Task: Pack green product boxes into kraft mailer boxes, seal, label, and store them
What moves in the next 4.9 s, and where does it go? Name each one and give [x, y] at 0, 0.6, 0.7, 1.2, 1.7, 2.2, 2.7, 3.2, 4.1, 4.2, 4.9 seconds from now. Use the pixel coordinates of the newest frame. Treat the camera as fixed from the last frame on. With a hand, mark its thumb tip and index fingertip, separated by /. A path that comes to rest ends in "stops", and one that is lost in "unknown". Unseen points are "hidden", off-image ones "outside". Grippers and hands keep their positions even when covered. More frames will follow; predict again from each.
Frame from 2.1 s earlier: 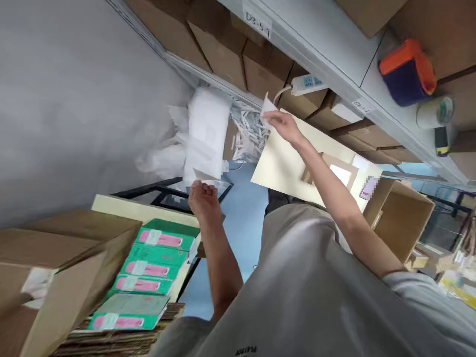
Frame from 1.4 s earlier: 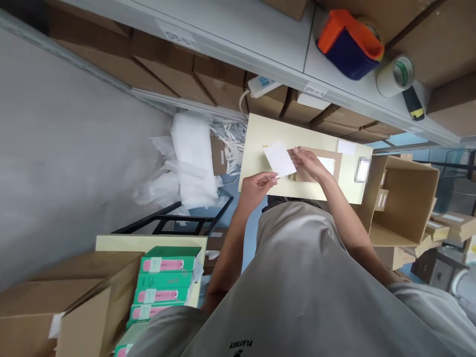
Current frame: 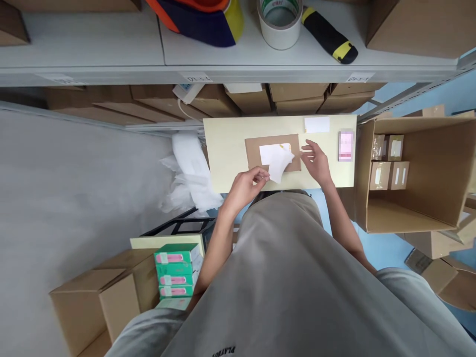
white adhesive label: [280, 164] [275, 158] [273, 159] [277, 157] [273, 170] [274, 155] stops
left hand: [268, 178]/[268, 179] [277, 175]/[282, 174] [278, 177]/[283, 176] [261, 166]/[263, 166] [260, 159]/[258, 159] [256, 153]/[255, 156] [261, 150]/[261, 152] stops
right hand: [298, 152]/[300, 145] [284, 163]/[285, 170] [284, 163]/[287, 169] [283, 168]/[287, 172] [282, 179]/[287, 183] [286, 151]/[293, 156] stops

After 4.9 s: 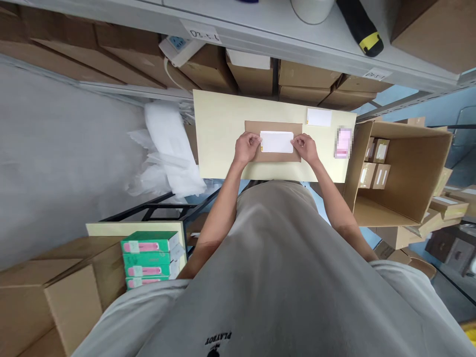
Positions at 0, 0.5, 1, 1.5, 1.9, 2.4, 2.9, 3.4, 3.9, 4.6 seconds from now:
white adhesive label: [277, 142] [276, 142] [276, 142] [276, 142] [276, 142] [277, 142] [276, 142] [275, 144] [276, 143] [274, 165]
sealed kraft mailer box: [273, 142] [273, 142] [273, 142] [273, 142] [273, 142] [273, 142] [273, 142] [273, 142] [273, 145] [275, 160]
left hand: [260, 138]/[259, 142] [261, 139]/[259, 143] [260, 140]/[259, 142] [262, 142]/[258, 142] [269, 144]/[259, 141] [262, 133]/[259, 141] [262, 138]/[263, 137] [262, 150]/[265, 140] [254, 165]/[245, 150] [253, 157]/[253, 153]
right hand: [289, 140]/[295, 145] [287, 138]/[293, 145] [290, 139]/[293, 145] [282, 148]/[291, 143] [289, 133]/[292, 139] [265, 149]/[265, 137] [273, 152]/[277, 136] [283, 156]/[285, 141] [286, 166]/[294, 157] [294, 171]/[298, 165]

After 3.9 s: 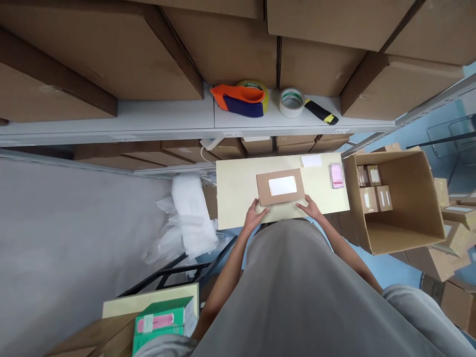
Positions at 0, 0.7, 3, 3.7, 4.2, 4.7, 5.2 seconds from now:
white adhesive label: [283, 185] [284, 204] hidden hidden hidden hidden hidden
sealed kraft mailer box: [280, 187] [284, 199] [381, 198] [371, 194] [363, 194] [364, 198] [364, 198]
sealed kraft mailer box: [373, 175] [373, 175] [373, 175] [377, 170] [385, 168] [378, 170] [385, 173]
left hand: [267, 207]/[258, 196] [266, 200]/[266, 197] [390, 183]/[388, 176] [369, 186]/[368, 183] [361, 191]/[361, 189] [361, 199]/[361, 196] [364, 208]/[365, 210]
right hand: [294, 203]/[299, 193] [302, 205]/[304, 200] [392, 191]/[386, 191] [375, 173]/[388, 174] [379, 180]/[391, 175] [370, 176]/[380, 173] [374, 213]/[376, 215]

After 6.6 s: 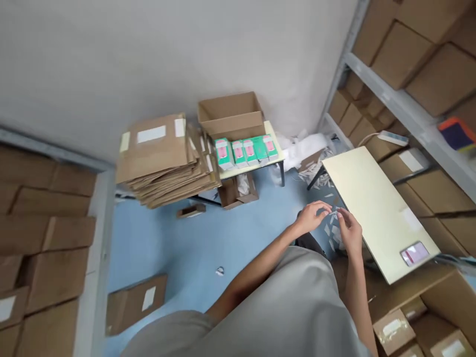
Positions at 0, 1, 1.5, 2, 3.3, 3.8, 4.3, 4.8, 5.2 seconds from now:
green product box: [224, 153] [215, 145] [209, 140] [277, 120] [438, 152] [425, 152] [435, 169] [423, 166] [415, 154]
left hand: [329, 213]/[333, 215] [232, 164]/[215, 166] [224, 163]/[215, 162] [276, 162]/[277, 152] [392, 167]/[384, 172] [384, 173]/[375, 171] [386, 181]/[378, 180] [376, 182]/[370, 179] [372, 181]/[370, 168]
right hand: [339, 214]/[337, 209] [248, 148]/[249, 152] [234, 136]/[237, 142] [296, 144]/[303, 144] [396, 173]/[382, 177] [392, 172]/[394, 180] [402, 186]/[404, 192] [395, 183]/[395, 186] [382, 169]/[398, 176]

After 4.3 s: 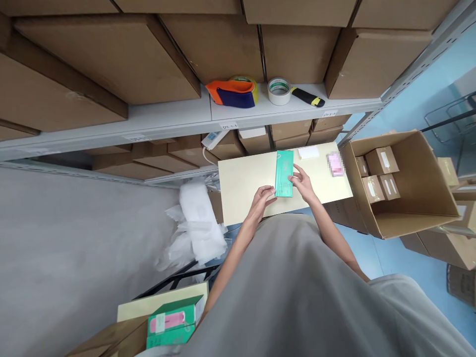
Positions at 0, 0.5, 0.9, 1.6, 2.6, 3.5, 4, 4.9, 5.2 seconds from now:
green product box: [284, 174] [277, 178] [265, 182] [250, 187] [260, 183] [266, 181] [272, 184] [259, 187] [254, 208]
left hand: [276, 189]/[272, 188] [275, 200]/[267, 191] [272, 204]/[253, 192] [261, 208]/[247, 203] [268, 202]/[253, 199] [272, 199]/[257, 193] [270, 206]/[263, 202] [256, 193]/[258, 195] unknown
right hand: [287, 176]/[290, 163] [281, 181]/[282, 169] [261, 187]/[272, 164] [251, 193]/[258, 170] [257, 188]/[271, 164] [263, 176]/[269, 156] [270, 173]/[269, 162] [260, 187]/[252, 177] [264, 223]/[252, 228]

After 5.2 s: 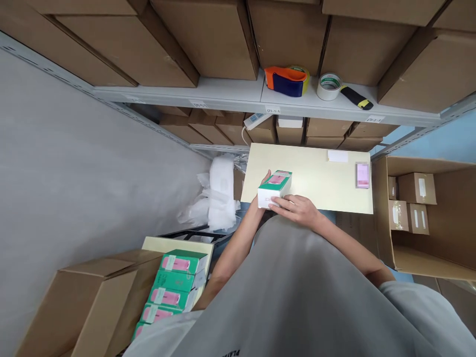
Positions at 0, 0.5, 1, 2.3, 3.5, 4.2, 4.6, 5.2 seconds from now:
green product box: [274, 188] [290, 166] [278, 182] [258, 159] [258, 159] [258, 159] [258, 159] hidden
flattened kraft mailer box: hidden hidden hidden hidden outside outside outside [236, 216]
right hand: [279, 206]/[267, 207] [293, 149]/[295, 142] [282, 173]/[284, 177] [245, 188]/[246, 186] outside outside outside [295, 215]/[301, 201]

